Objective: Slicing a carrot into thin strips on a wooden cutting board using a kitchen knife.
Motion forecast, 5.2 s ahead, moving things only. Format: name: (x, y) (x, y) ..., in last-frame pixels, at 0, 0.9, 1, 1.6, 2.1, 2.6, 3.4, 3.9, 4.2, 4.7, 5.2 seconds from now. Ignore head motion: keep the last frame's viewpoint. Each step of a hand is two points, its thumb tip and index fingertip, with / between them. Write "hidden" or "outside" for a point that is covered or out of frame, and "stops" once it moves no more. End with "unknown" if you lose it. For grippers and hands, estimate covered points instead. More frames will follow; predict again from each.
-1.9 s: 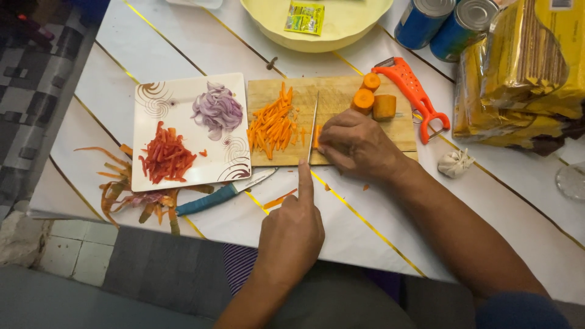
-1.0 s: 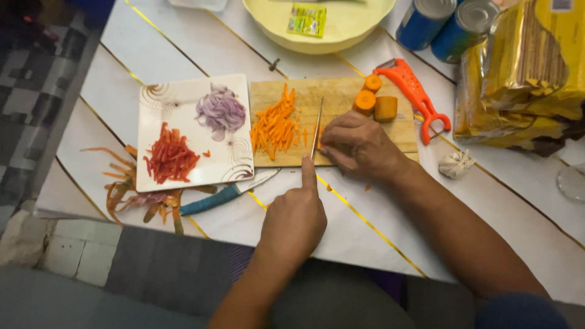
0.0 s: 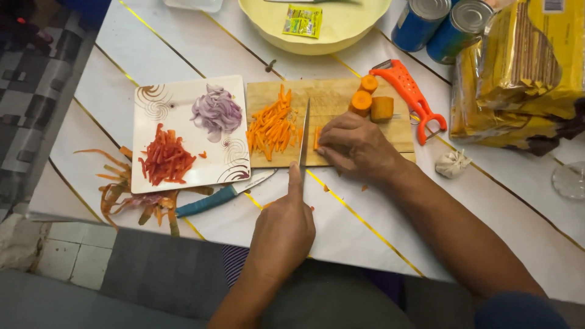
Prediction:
steel kitchen knife: (303, 143) (316, 137) (313, 137) (316, 144) (319, 147) (307, 143) (319, 142) (311, 140) (316, 141) (321, 144) (311, 142)
left hand: (305, 209)/(293, 164) (311, 197)/(305, 155) (306, 199)/(300, 157) (306, 214)/(303, 166) (309, 220)/(308, 169) (303, 205)/(294, 164) (308, 213)/(307, 161) (304, 200)/(300, 160) (307, 209)/(303, 164) (309, 218)/(309, 168) (304, 200)/(300, 162)

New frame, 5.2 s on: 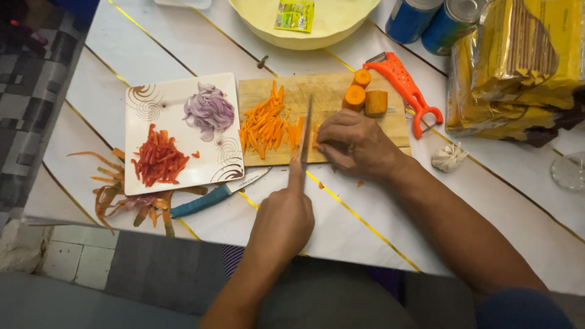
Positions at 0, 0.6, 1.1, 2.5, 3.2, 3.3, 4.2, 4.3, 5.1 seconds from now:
left hand: (299, 198)/(294, 159) (305, 208)/(301, 164) (302, 189)/(297, 152) (304, 208)/(301, 164) (304, 192)/(302, 152) (302, 201)/(298, 159) (303, 208)/(300, 162) (305, 209)/(302, 163) (298, 198)/(293, 157)

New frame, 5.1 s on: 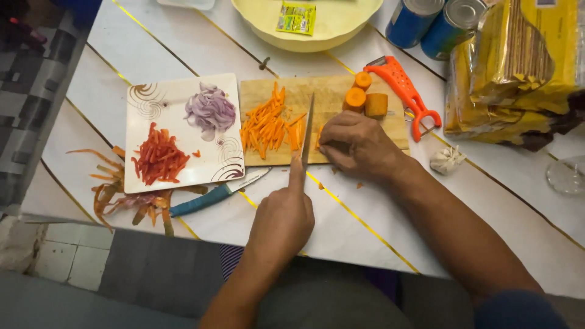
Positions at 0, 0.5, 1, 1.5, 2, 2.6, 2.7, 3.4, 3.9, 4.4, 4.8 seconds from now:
left hand: (299, 197)/(295, 157) (302, 201)/(299, 162) (306, 208)/(303, 161) (299, 202)/(298, 164) (302, 207)/(295, 162) (305, 207)/(302, 162) (303, 204)/(301, 161) (303, 199)/(301, 160) (303, 202)/(301, 163) (306, 185)/(305, 152) (302, 197)/(299, 160)

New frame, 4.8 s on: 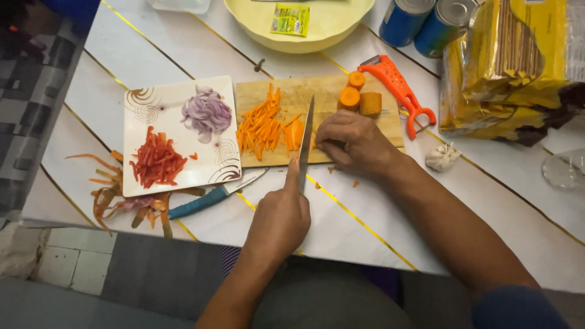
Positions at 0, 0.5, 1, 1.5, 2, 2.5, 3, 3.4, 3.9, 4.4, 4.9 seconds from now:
steel kitchen knife: (306, 140) (310, 139) (314, 137) (306, 147) (311, 147) (304, 142) (311, 144) (314, 142) (304, 141) (315, 142) (319, 139)
right hand: (318, 143)/(314, 143) (320, 142)/(316, 143) (323, 145)/(317, 145) (321, 143)/(317, 144) (320, 144)/(318, 145) (323, 142)/(320, 143) (321, 141)/(317, 142) (322, 142)/(320, 142) (325, 142)/(322, 134) stops

